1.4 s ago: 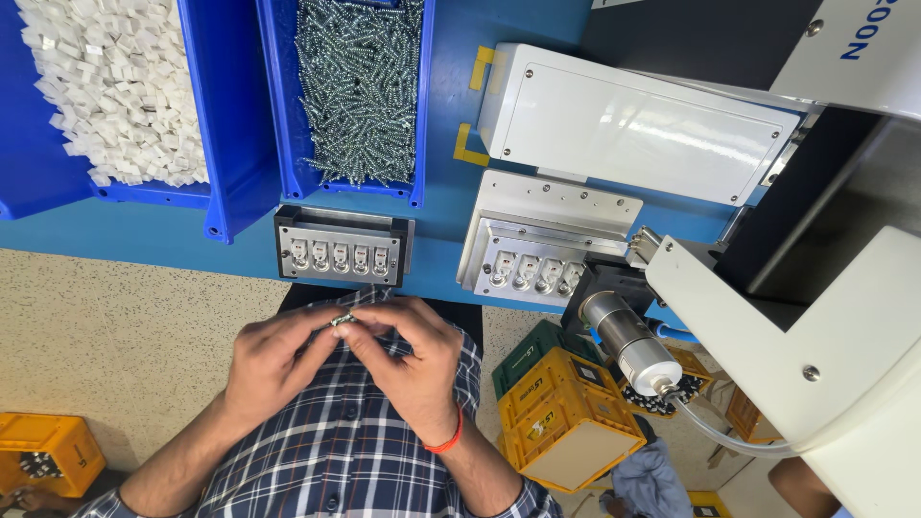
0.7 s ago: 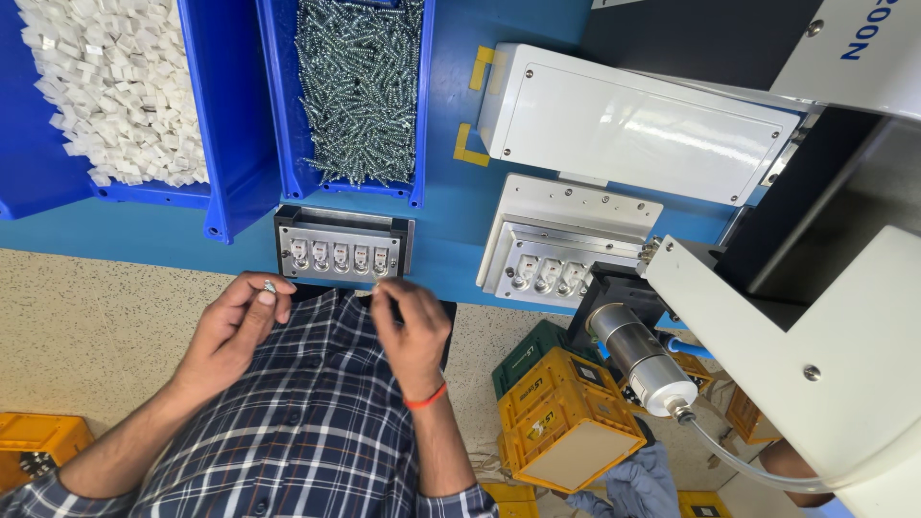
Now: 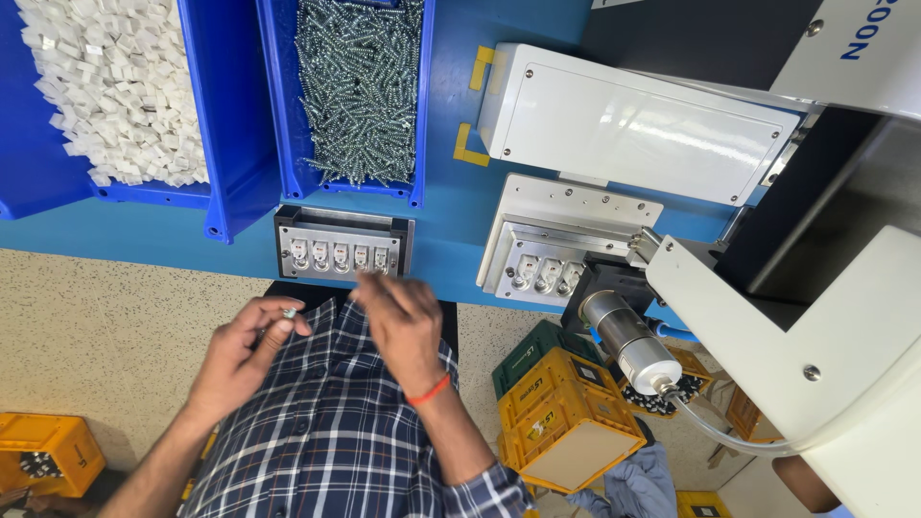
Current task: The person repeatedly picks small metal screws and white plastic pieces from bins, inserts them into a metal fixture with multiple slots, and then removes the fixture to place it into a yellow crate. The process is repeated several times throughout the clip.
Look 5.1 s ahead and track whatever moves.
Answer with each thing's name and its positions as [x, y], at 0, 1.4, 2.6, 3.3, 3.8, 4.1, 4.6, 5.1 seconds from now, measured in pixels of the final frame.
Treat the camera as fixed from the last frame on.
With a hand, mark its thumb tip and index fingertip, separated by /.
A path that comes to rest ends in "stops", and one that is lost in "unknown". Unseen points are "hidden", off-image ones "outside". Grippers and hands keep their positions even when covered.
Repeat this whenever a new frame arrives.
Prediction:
bunch of small metal screws: [289, 314] [286, 302] [271, 284] [294, 309] [264, 288] [275, 283] [277, 281] [276, 289]
left hand: [289, 329]/[300, 308] [286, 312]/[297, 296] [272, 293]/[276, 278] [283, 307]/[292, 301] [263, 289]/[278, 289] [274, 286]/[286, 282] [273, 283]/[286, 281] [276, 287]/[291, 290]
right hand: [354, 297]/[356, 281] [362, 272]/[363, 263] [341, 271]/[344, 264] [303, 324]/[304, 313] [319, 279]/[321, 271] [320, 273]/[320, 261] [308, 280]/[304, 266] [283, 300]/[284, 288]

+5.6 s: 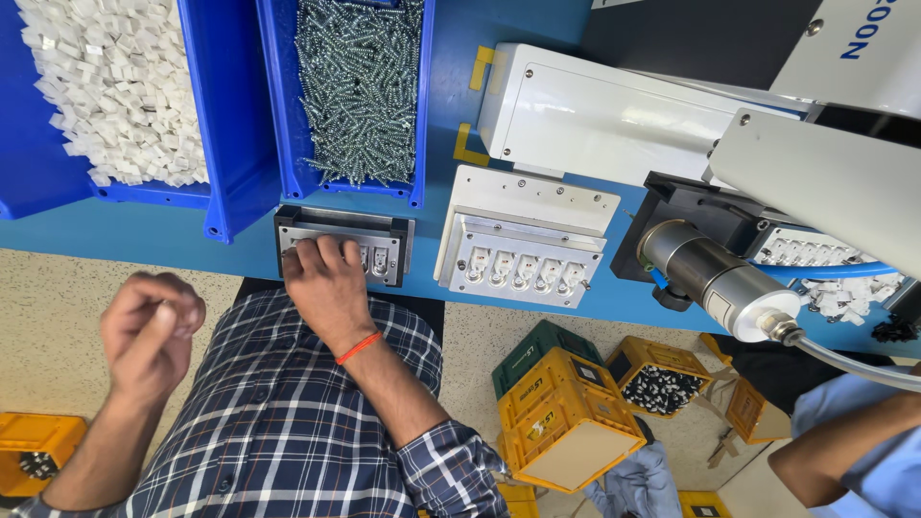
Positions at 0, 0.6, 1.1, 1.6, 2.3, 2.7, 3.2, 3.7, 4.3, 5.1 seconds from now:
handful of white plastic pieces: hidden hidden [127, 104] [109, 115] [137, 216] [84, 104] [154, 262] [261, 297] [298, 298] [287, 277]
left hand: [165, 306]/[179, 306] [201, 121]/[171, 67] [90, 70]/[124, 89] [82, 88]/[125, 120] [130, 200]/[165, 209] [51, 69]/[93, 109] [141, 251]/[158, 289] [255, 274]/[253, 317] [294, 281]/[288, 321] [283, 276]/[311, 271]
right hand: [299, 267]/[298, 261] [337, 303]/[342, 289] [384, 276]/[389, 262] [310, 309]/[319, 285] [166, 237]/[146, 195] [316, 294]/[306, 277] [382, 270]/[383, 257] [381, 260]/[381, 251] [359, 280]/[366, 260] [361, 260]/[360, 251]

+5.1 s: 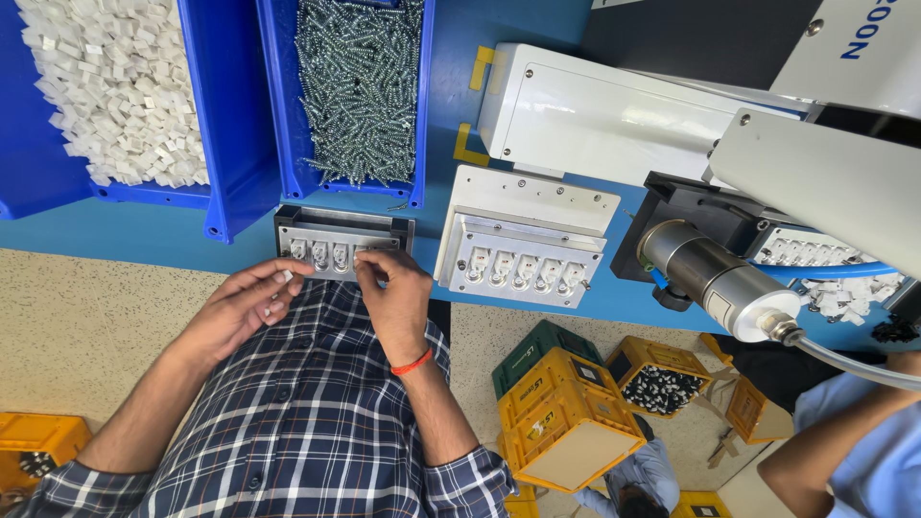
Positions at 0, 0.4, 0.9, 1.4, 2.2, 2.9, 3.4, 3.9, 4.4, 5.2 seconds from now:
handful of white plastic pieces: [285, 278] [286, 284] [292, 281] [275, 268] [279, 276] [270, 275] [257, 273] [264, 286] hidden hidden
left hand: [281, 276]/[309, 272] [280, 283]/[301, 283] [295, 287]/[310, 274] [275, 266]/[293, 258] [271, 275]/[295, 269] [270, 275]/[291, 262] [250, 271]/[270, 265] [250, 277]/[272, 280] [104, 196]/[109, 156] [293, 267]/[289, 243]
right hand: [359, 261]/[358, 252] [359, 253]/[358, 247] [301, 298]/[304, 274] [339, 267]/[337, 253] [330, 255]/[328, 247] [327, 260]/[322, 249] [319, 256]/[318, 251] [264, 292]/[260, 271] [300, 258]/[292, 250] [312, 262]/[315, 245]

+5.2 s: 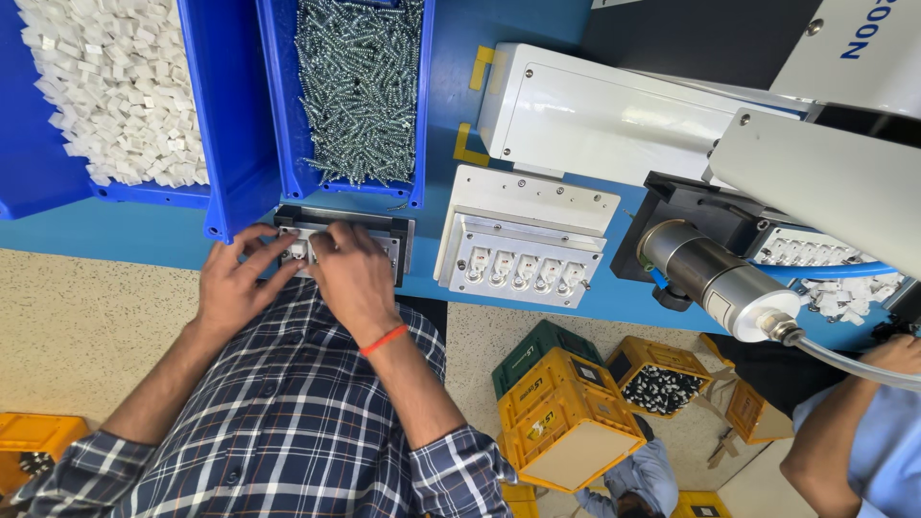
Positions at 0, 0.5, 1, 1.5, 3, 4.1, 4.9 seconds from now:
metal five-slot fixture plate: [524, 268] [524, 268] [524, 268] [524, 268] [536, 272] [351, 260] [352, 259]
metal five-slot fixture plate: [809, 250] [809, 250] [809, 250] [809, 250] [809, 250] [567, 328] [522, 271]
bunch of white plastic switch housings: [299, 250] [339, 257] [279, 274] hidden hidden hidden hidden
left hand: [294, 266]/[290, 242] [316, 282]/[313, 249] [259, 270]/[280, 271] [214, 247]/[204, 233] [513, 279]/[544, 233] [338, 288]/[352, 231] [349, 285]/[354, 230]
right hand: [313, 261]/[316, 244] [353, 272]/[363, 251] [380, 266]/[376, 248] [173, 283]/[159, 267] [700, 311]/[709, 301] [561, 346]/[586, 293] [500, 325]/[520, 246]

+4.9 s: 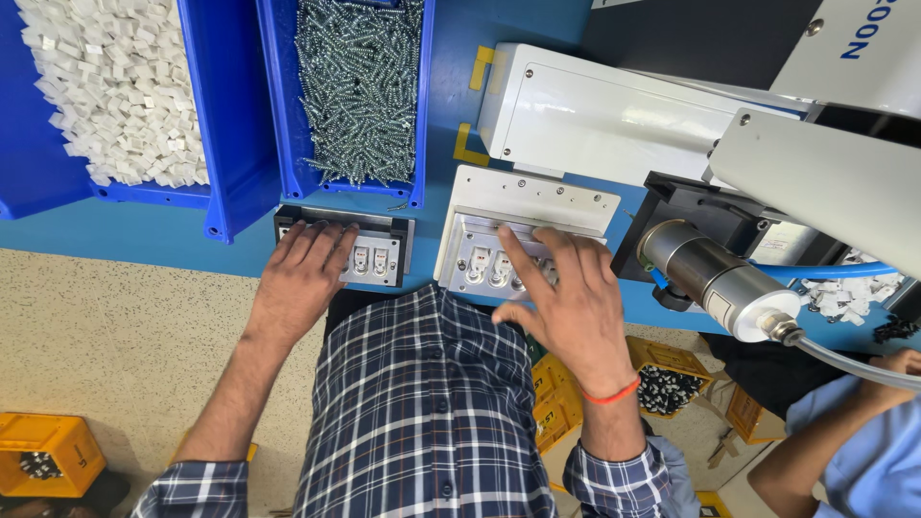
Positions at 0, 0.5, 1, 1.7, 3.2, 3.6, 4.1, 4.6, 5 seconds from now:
bunch of small metal screws: hidden hidden hidden [359, 132] [298, 309] [289, 299] [256, 286] [258, 289] [275, 290]
left hand: [345, 284]/[351, 229] [389, 319]/[391, 290] [385, 147]/[396, 110] [351, 129]/[356, 108] [285, 300]/[310, 312] [276, 288]/[300, 293] [245, 272]/[262, 280] [246, 276]/[262, 278] [264, 277]/[279, 282]
right hand: [497, 322]/[516, 243] [717, 170]/[744, 158] [654, 286]/[667, 277] [514, 341]/[515, 335] [317, 331]/[314, 319] [324, 327]/[330, 322] [384, 276]/[387, 273] [353, 288]/[357, 269] [283, 310]/[287, 288]

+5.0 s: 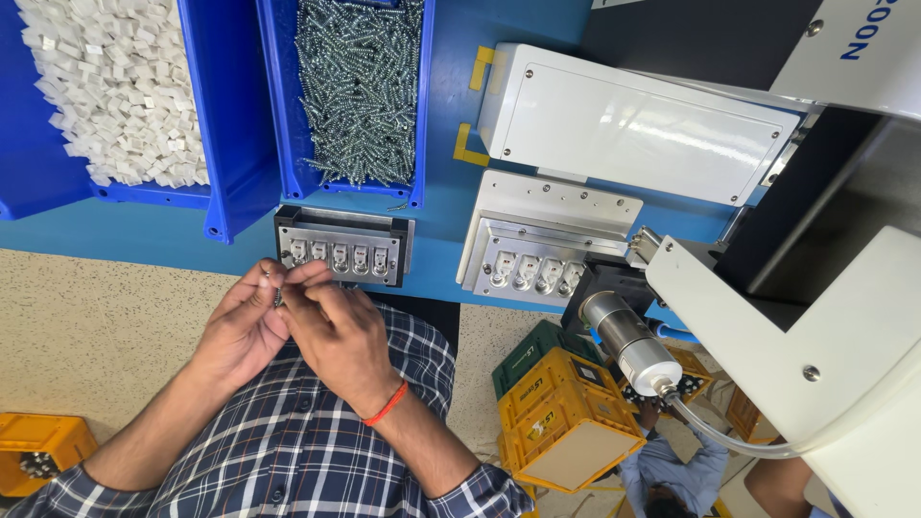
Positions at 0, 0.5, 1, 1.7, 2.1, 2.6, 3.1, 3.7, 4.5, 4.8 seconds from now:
bunch of small metal screws: [275, 292] [262, 278] [272, 282] [302, 295] [299, 289] [277, 283] [293, 299] [252, 275] [270, 285] [265, 286]
left hand: [264, 278]/[279, 284] [251, 269]/[267, 271] [271, 290]/[283, 275] [299, 307]/[309, 291] [290, 289]/[299, 284] [271, 288]/[276, 271] [287, 300]/[294, 283] [248, 280]/[250, 260] [268, 294]/[262, 269] [264, 294]/[258, 269]
right hand: [283, 312]/[287, 290] [357, 280]/[363, 273] [358, 270]/[362, 263] [316, 309]/[312, 295] [318, 303]/[322, 293] [345, 269]/[341, 260] [307, 308]/[299, 298] [328, 274]/[325, 262] stops

